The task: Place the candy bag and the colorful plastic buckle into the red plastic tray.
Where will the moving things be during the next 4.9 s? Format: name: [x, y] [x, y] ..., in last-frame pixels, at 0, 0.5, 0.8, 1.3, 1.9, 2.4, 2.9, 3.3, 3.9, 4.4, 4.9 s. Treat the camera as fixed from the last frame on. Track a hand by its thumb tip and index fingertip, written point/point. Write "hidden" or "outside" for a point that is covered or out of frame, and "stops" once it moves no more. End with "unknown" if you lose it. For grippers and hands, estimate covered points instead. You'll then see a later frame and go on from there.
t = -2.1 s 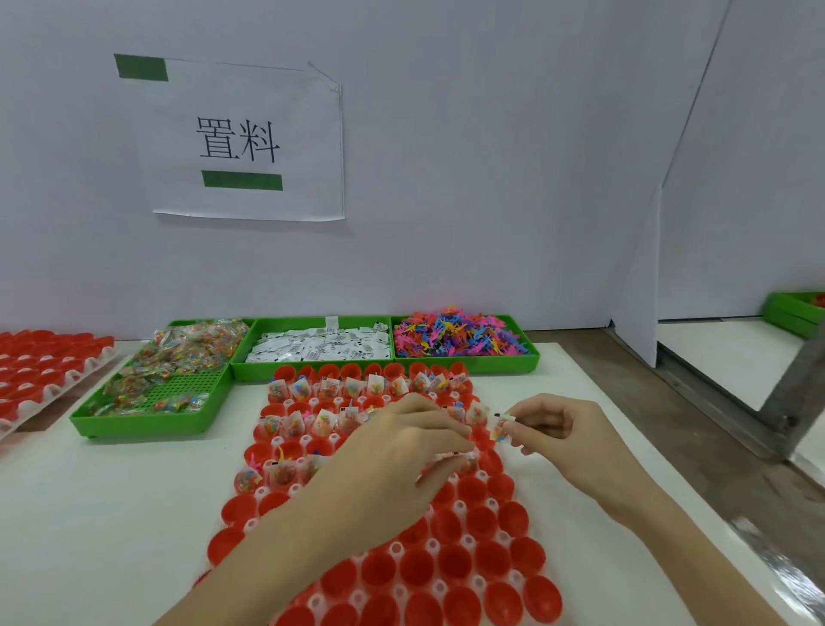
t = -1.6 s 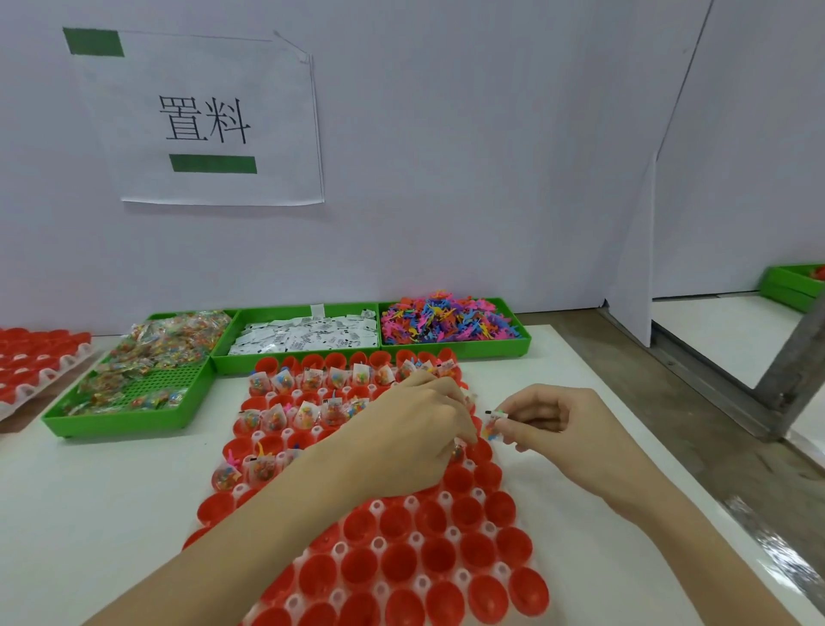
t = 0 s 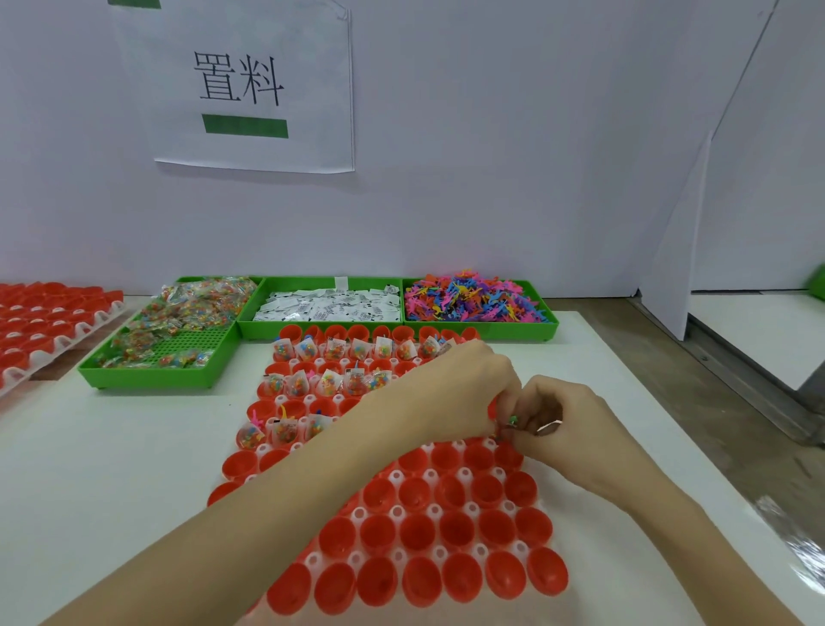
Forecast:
clear candy bag: [201, 358] [201, 358] [201, 358] [201, 358] [201, 358] [201, 358] [192, 357] [209, 319] [261, 347] [226, 346] [240, 349]
right hand: [508, 444]/[515, 427] [513, 431]/[509, 421] [508, 427]/[506, 416] [492, 427]/[497, 415] [498, 424]/[497, 403] [541, 360]/[520, 369] [528, 364]/[507, 377] [525, 369]/[501, 381] [363, 299]/[354, 304] [340, 317]/[341, 315] [342, 308]/[352, 314]

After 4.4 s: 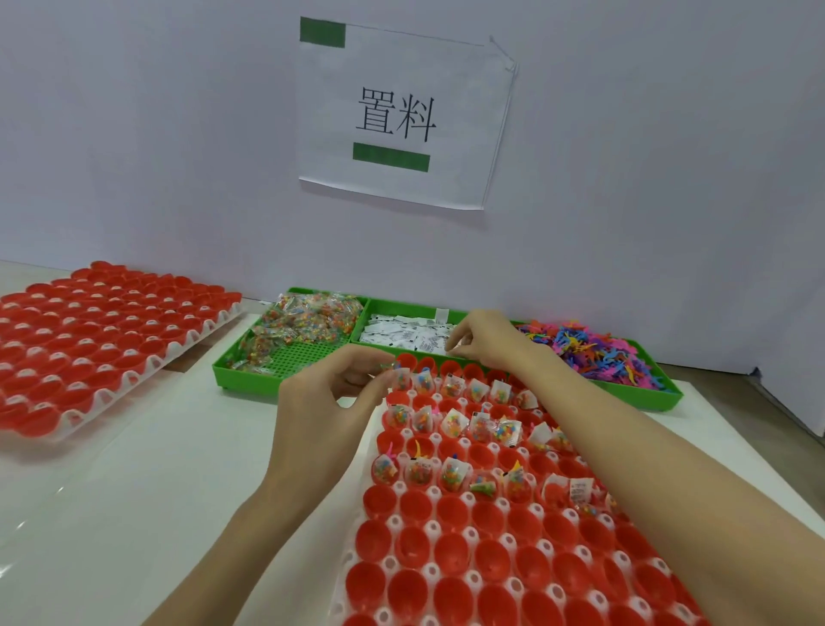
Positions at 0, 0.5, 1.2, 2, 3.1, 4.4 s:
clear candy bag: [393, 376] [401, 380] [444, 403] [428, 402] [483, 433] [442, 416]
small white paper slip: hidden hidden [532, 343] [490, 316] [486, 421] [442, 409]
left hand: [399, 376]/[395, 364] [401, 389]/[406, 377] [435, 407]/[450, 379] [417, 406]/[432, 384] [477, 438]/[470, 423] [438, 408]/[435, 392]
right hand: [449, 352]/[448, 350] [454, 343]/[460, 350] [539, 346]/[537, 346] [488, 316]/[492, 321] [485, 434]/[483, 446] [571, 339]/[571, 343]

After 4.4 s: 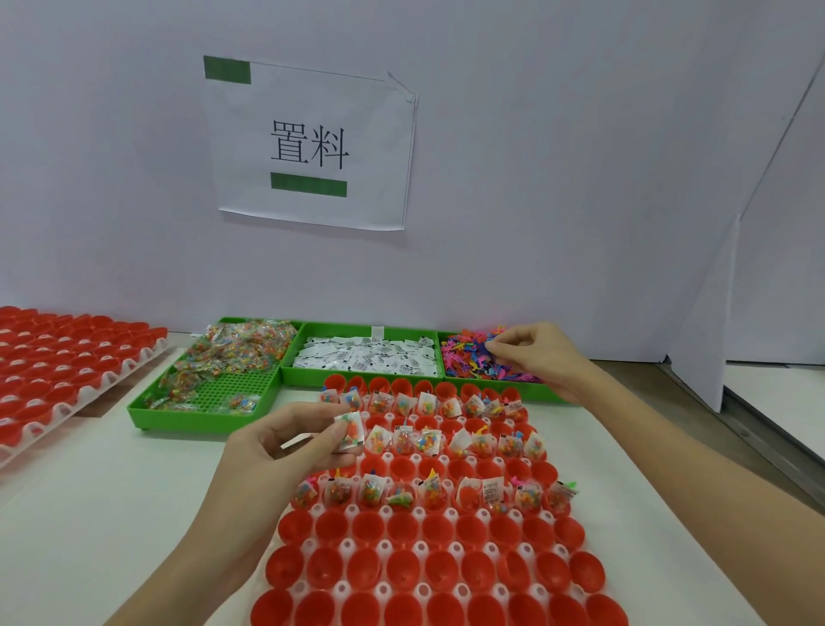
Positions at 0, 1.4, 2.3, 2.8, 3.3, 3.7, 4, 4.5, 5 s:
clear candy bag: [347, 435] [361, 471] [282, 564] stops
small white paper slip: [349, 428] [363, 466] [284, 557] stops
blue plastic buckle: hidden [377, 458] [289, 546] stops
left hand: [343, 428]/[344, 412] [357, 479]/[358, 458] [268, 567]/[268, 549] [271, 558]/[285, 542] [280, 563]/[276, 552] [279, 572]/[275, 550] [289, 554]/[282, 535] [292, 441]/[274, 480] [238, 391]/[245, 376]
right hand: [487, 347]/[488, 351] [363, 485]/[367, 472] [274, 561]/[264, 549] [272, 566]/[283, 554] [285, 545]/[279, 548] [286, 544]/[273, 546] [302, 514]/[289, 501] [506, 398]/[483, 405] [523, 389]/[504, 398]

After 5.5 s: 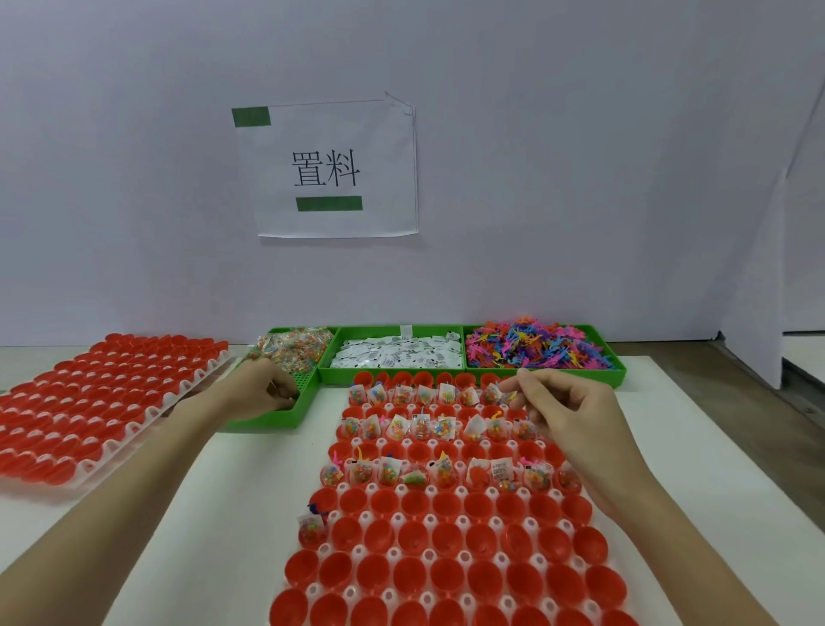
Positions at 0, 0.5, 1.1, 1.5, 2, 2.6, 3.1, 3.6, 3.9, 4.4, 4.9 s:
clear candy bag: [289, 396] [273, 368] [351, 393] [327, 389] [324, 390] [347, 399] [400, 432] [409, 459] [387, 434] [383, 427] [382, 428]
small white paper slip: hidden hidden hidden hidden hidden [430, 343] [406, 428] [412, 457] [388, 432] [384, 424] [383, 424]
left hand: [286, 401]/[295, 400] [277, 362]/[275, 362] [357, 393]/[357, 394] [334, 386]/[327, 397] [328, 385]/[318, 397] [342, 393]/[346, 393] [397, 440]/[392, 427] [407, 460]/[396, 446] [394, 441]/[378, 436] [388, 437]/[374, 429] [389, 434]/[375, 428]
right hand: [522, 371]/[503, 382] [524, 370]/[505, 382] [508, 382]/[492, 385] [439, 336]/[439, 336] [446, 364]/[452, 363] [423, 347]/[430, 352] [410, 430]/[399, 442] [431, 439]/[406, 448] [494, 351]/[485, 357] [524, 345]/[507, 343] [514, 346]/[518, 345]

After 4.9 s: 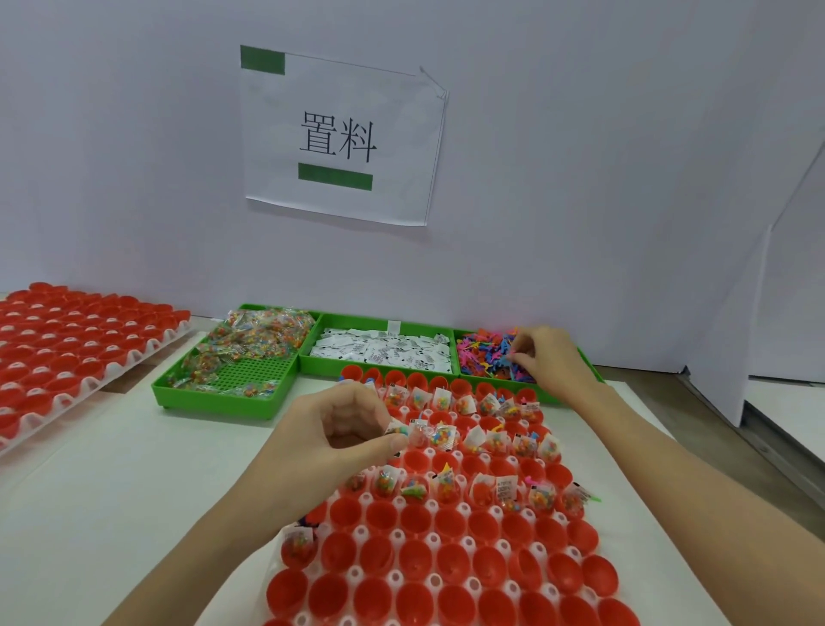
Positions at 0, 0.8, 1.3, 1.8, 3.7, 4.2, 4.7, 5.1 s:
clear candy bag: [398, 434] [378, 419] [394, 445] [392, 454] [335, 554] [338, 551] [336, 554] [341, 547]
small white paper slip: [398, 430] [378, 415] [391, 441] [392, 447] [339, 545] [345, 543] [338, 548] [343, 541]
pink plastic buckle: hidden [545, 334] [423, 429] [412, 447] hidden [348, 522] stops
left hand: [406, 442]/[388, 433] [389, 426]/[381, 406] [404, 458]/[395, 433] [396, 462]/[397, 429] unknown
right hand: [511, 357]/[515, 357] [548, 323]/[546, 322] [427, 436]/[421, 426] [411, 448]/[396, 459] [337, 543]/[353, 538] [352, 522]/[342, 531] [343, 548]/[343, 515] [359, 500]/[359, 494]

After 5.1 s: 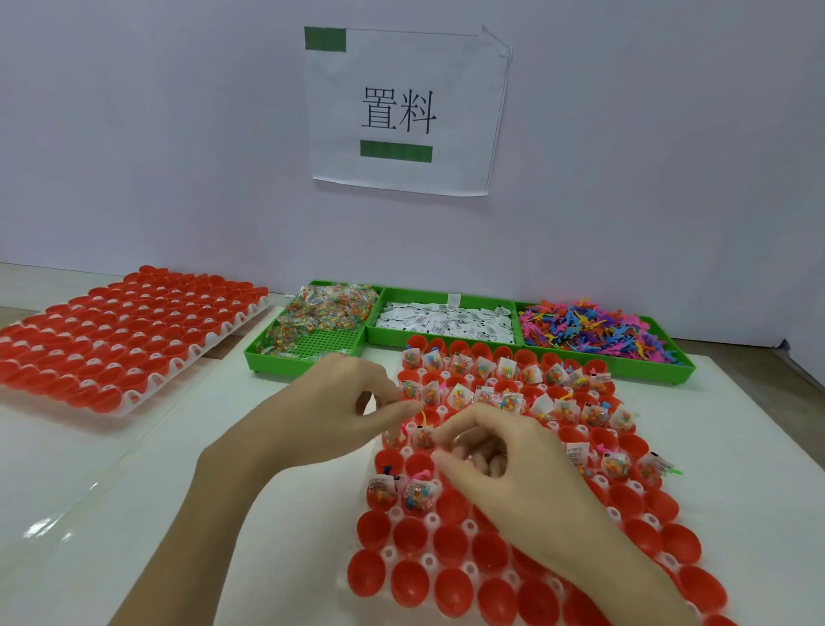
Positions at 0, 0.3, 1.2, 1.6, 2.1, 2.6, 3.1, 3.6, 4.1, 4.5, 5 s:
clear candy bag: hidden hidden [344, 342] [340, 317] [459, 379] [422, 362] [425, 371] [428, 375] [422, 370] [426, 355] [497, 416]
small white paper slip: hidden hidden hidden hidden hidden hidden hidden hidden [494, 312] [495, 306] [508, 414]
left hand: [422, 404]/[399, 434] [345, 356]/[337, 353] [326, 346]/[343, 354] [339, 321]/[341, 317] [459, 380]/[453, 379] [426, 365]/[420, 368] [428, 374]/[422, 375] [432, 378]/[424, 380] [427, 375]/[419, 377] [427, 367]/[420, 348] [494, 423]/[490, 404]
right hand: [436, 454]/[436, 448] [489, 415]/[485, 419] [525, 392]/[517, 405] [524, 394]/[518, 409] [523, 397]/[516, 404] [513, 312]/[509, 314] [490, 335]/[491, 333] [505, 317]/[506, 326] [492, 310]/[498, 313] [492, 301]/[495, 308] [506, 420]/[497, 436]

